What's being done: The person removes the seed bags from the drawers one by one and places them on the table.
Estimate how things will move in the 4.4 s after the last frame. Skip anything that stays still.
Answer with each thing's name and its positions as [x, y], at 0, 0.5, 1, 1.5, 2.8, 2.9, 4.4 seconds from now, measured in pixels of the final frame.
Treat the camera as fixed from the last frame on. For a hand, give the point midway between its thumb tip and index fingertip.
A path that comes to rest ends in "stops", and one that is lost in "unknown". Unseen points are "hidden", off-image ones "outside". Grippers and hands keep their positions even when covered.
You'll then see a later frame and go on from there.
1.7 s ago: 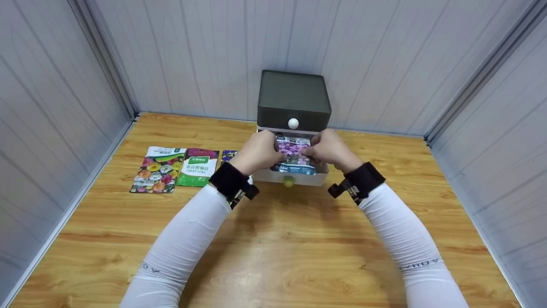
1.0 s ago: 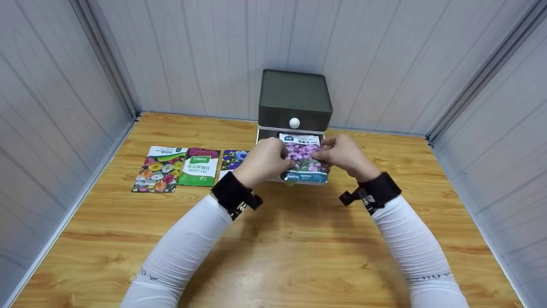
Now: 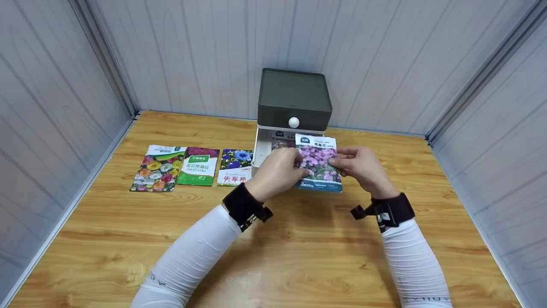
purple flower seed packet: [318, 162] [330, 161] [343, 158] [356, 157] [354, 171] [353, 172] [338, 173]
left hand: [304, 169] [315, 165] [327, 164] [338, 166] [348, 193] [347, 194] [332, 204]
right hand: [329, 154] [340, 155] [352, 152] [365, 150] [360, 163] [358, 165] [342, 168]

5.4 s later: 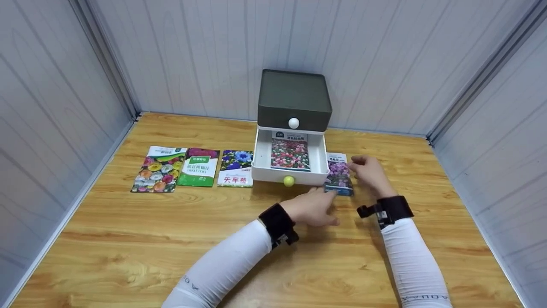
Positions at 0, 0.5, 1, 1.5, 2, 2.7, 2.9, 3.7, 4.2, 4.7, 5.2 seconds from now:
left hand: [336, 204] [332, 193] [296, 145] [275, 148] [273, 156] [275, 159] [275, 159] [271, 153] [270, 149] [272, 150] [279, 154]
right hand: [347, 160] [339, 154] [329, 146] [304, 143] [305, 153] [303, 159] [303, 159] [300, 153] [299, 150] [301, 151] [307, 155]

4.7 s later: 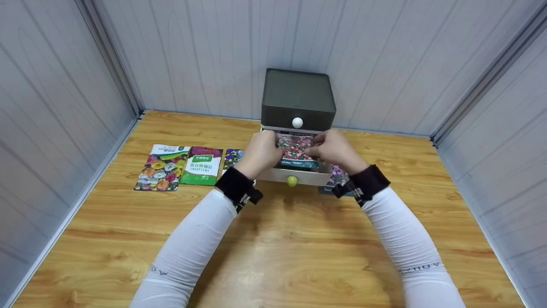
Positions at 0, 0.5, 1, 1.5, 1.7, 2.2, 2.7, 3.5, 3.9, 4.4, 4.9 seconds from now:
red and pink flower seed packet: [297, 150] [300, 152] [305, 155] [310, 157] [312, 158] [321, 159] [331, 160] [347, 160] [355, 160] [364, 160] [367, 166]
left hand: [276, 149] [282, 154] [288, 158] [288, 162] [292, 159] [302, 160] [311, 163] [328, 167] [338, 168] [349, 176] [354, 183]
right hand: [305, 151] [310, 154] [314, 156] [320, 155] [322, 155] [330, 157] [343, 158] [357, 157] [366, 157] [375, 157] [377, 160]

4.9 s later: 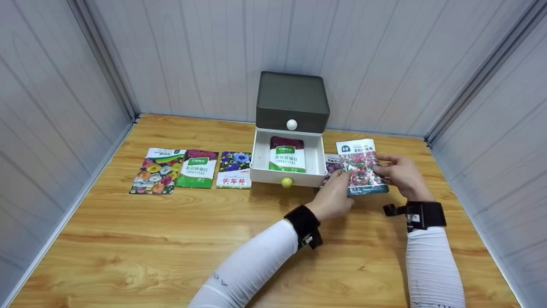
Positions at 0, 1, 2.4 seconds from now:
red and pink flower seed packet: [361, 167] [366, 175] [365, 178]
left hand: [348, 184] [353, 199] [349, 204]
right hand: [371, 161] [377, 170] [377, 175]

